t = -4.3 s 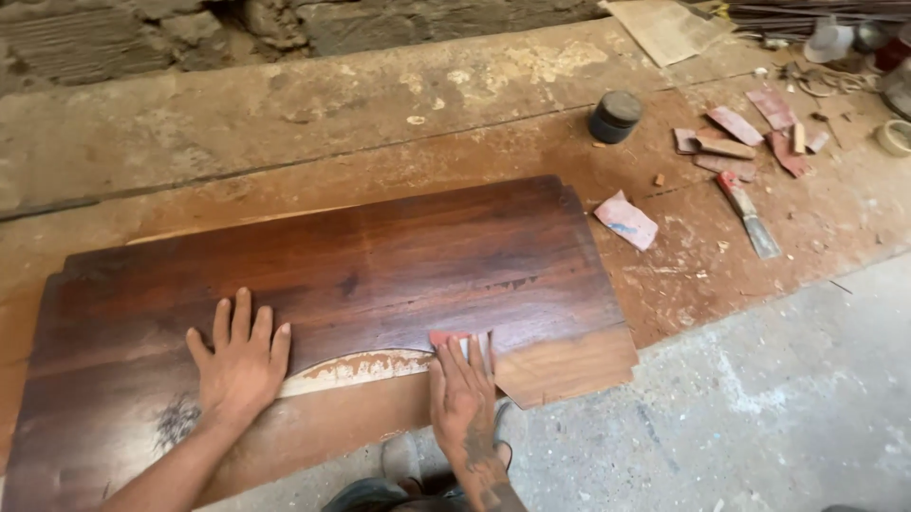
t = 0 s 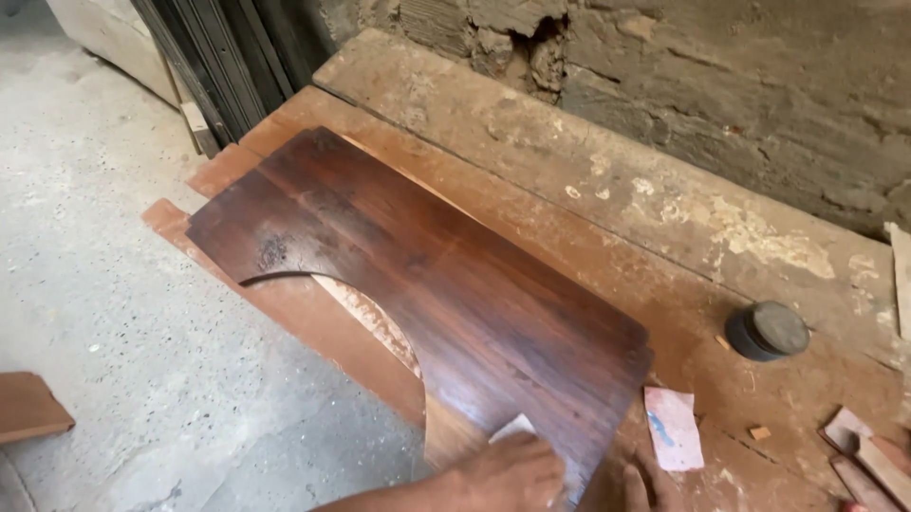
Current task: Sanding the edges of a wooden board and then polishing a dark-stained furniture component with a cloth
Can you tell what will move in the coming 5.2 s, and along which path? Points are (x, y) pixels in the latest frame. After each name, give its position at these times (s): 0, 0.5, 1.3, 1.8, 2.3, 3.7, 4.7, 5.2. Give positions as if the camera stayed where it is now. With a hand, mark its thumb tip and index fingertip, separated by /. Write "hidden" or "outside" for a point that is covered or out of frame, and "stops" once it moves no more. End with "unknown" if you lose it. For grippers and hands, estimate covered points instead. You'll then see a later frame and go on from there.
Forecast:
folded pale sandpaper piece: (521, 434) (517, 430) (430, 365) (457, 369) (527, 416) (589, 420) (462, 338) (417, 333)
left hand: (564, 501)/(537, 487) (534, 468)/(538, 466) (449, 372)/(452, 378) (469, 399)/(474, 379) (581, 497)/(561, 428) (611, 477)/(606, 453) (466, 344)/(472, 370) (426, 340)/(425, 346)
right hand: (632, 466)/(632, 449) (576, 354)/(594, 326) (614, 443)/(633, 401) (583, 487)/(625, 422) (577, 492)/(621, 425) (629, 447)/(626, 412) (576, 483)/(616, 419) (572, 478)/(605, 422)

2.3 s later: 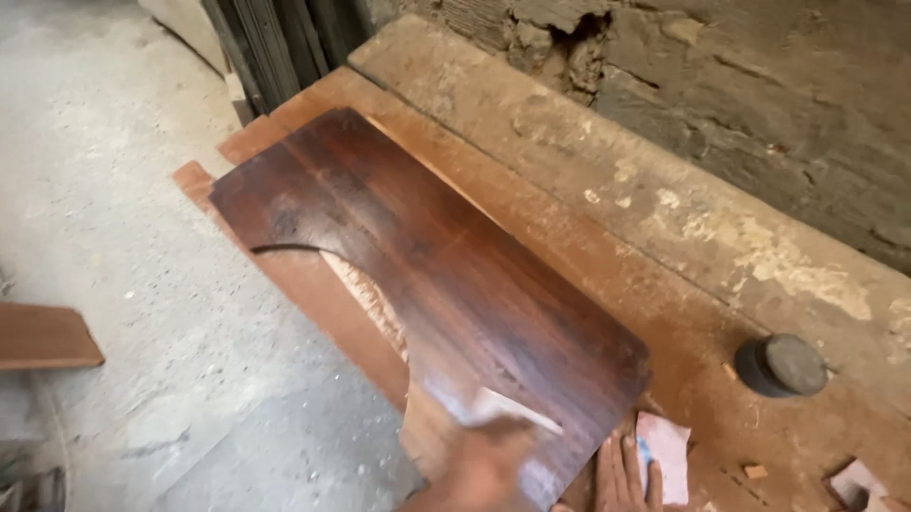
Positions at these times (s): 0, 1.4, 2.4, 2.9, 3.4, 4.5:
folded pale sandpaper piece: (512, 414) (574, 427) (461, 328) (420, 317) (453, 354) (469, 423)
left hand: (553, 503)/(546, 431) (587, 489)/(587, 463) (463, 333)/(466, 360) (428, 325)/(427, 330) (459, 386)/(457, 397) (481, 456)/(492, 452)
right hand: (554, 498)/(610, 440) (617, 464)/(619, 427) (555, 490)/(606, 433) (552, 483)/(594, 433) (550, 485)/(592, 430) (538, 362)/(553, 328)

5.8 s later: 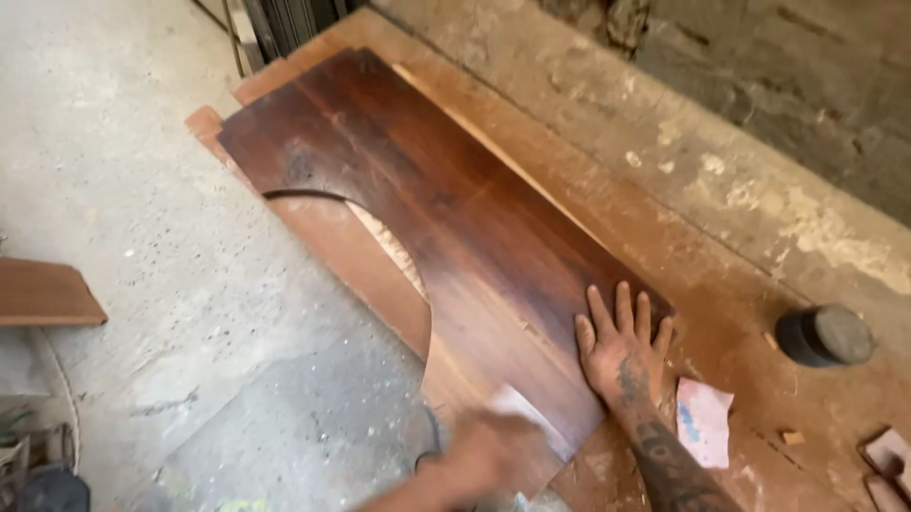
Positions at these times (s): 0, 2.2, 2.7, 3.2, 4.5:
folded pale sandpaper piece: (522, 412) (520, 341) (498, 311) (463, 276) (470, 332)
left hand: (518, 433)/(538, 428) (519, 376)/(537, 360) (507, 331)/(512, 335) (457, 303)/(466, 306) (463, 335)/(468, 334)

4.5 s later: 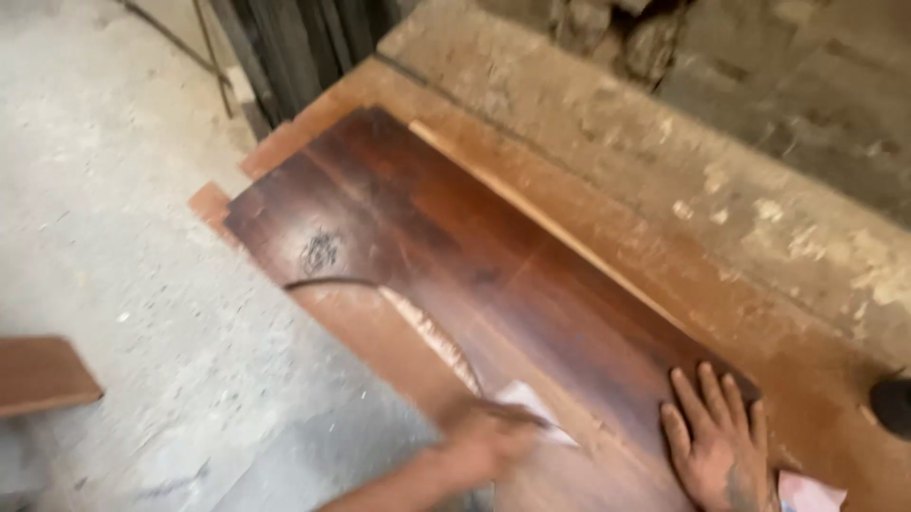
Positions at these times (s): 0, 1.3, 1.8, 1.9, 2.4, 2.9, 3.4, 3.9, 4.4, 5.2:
folded pale sandpaper piece: (531, 410) (554, 436) (526, 418) (464, 320) (453, 313) (443, 306) (338, 228) (326, 289) (578, 500) outside
dark-stained wooden board with curved cutout: (477, 293) (484, 280) (480, 283) (477, 277) (469, 281) (469, 282) (472, 283) (459, 273) stops
left hand: (524, 414)/(528, 411) (551, 452)/(544, 456) (515, 445)/(525, 434) (469, 356)/(470, 355) (461, 343)/(469, 333) (459, 332)/(461, 349) (346, 239)/(357, 246) (317, 275)/(319, 273) (566, 509)/outside (685, 385)/(685, 347)
right hand: (673, 403)/(684, 362) (672, 393)/(683, 356) (668, 397)/(679, 359) (668, 395)/(679, 358) (670, 391)/(679, 356) (672, 398)/(680, 361) (593, 411)/(653, 388) (555, 451)/(609, 442) outside/(610, 501) (604, 473)/(670, 481)

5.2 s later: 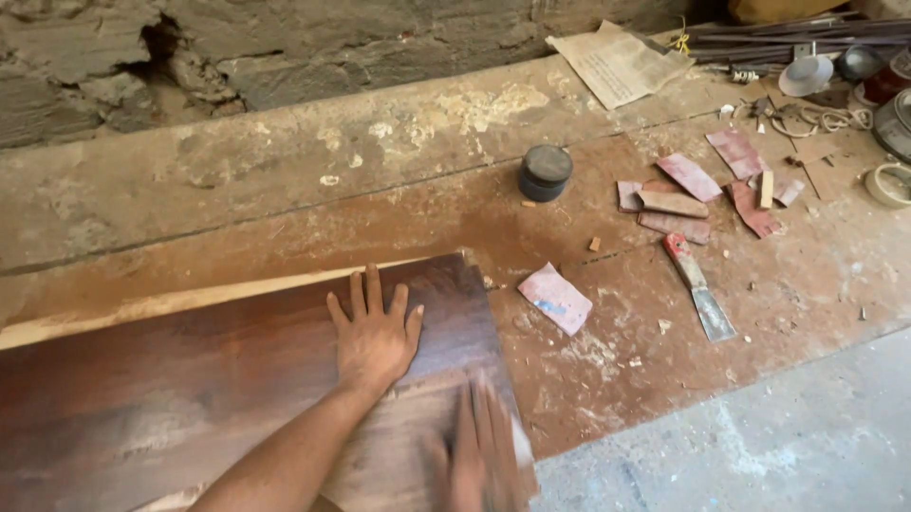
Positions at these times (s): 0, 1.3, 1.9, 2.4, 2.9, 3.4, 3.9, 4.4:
folded pale sandpaper piece: (515, 441) (524, 422) (517, 390) (503, 331) (493, 278) (489, 279) (496, 284) (495, 285)
right hand: (430, 425)/(468, 379) (459, 400)/(486, 363) (459, 360)/(486, 329) (418, 350)/(452, 297) (421, 307)/(438, 258) (417, 315)/(431, 262) (418, 314)/(442, 263) (425, 322)/(440, 271)

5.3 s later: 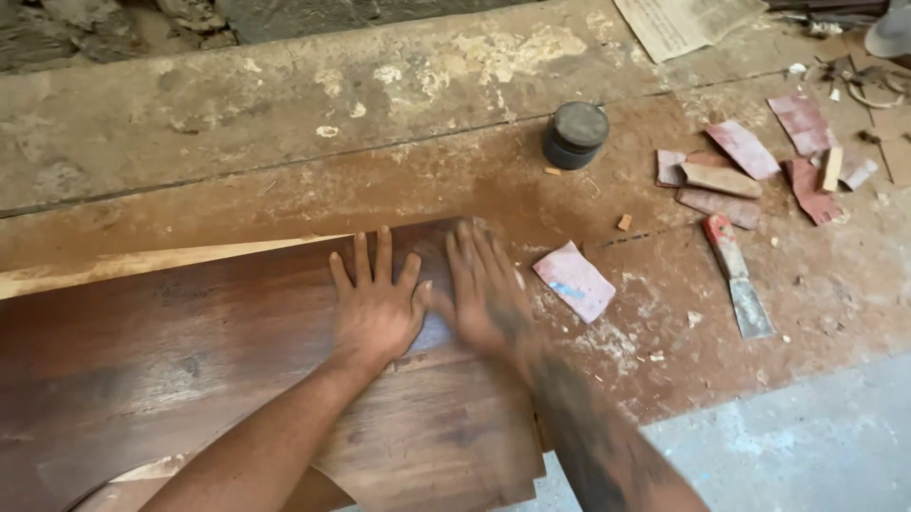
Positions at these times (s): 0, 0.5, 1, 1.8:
folded pale sandpaper piece: (518, 280) hidden hidden (497, 448)
dark-stained wooden board with curved cutout: (206, 378) (172, 401) (169, 377) (169, 377)
left hand: (427, 286)/(415, 257) (448, 311)/(441, 276) outside/(486, 472) (133, 407)/(142, 375)

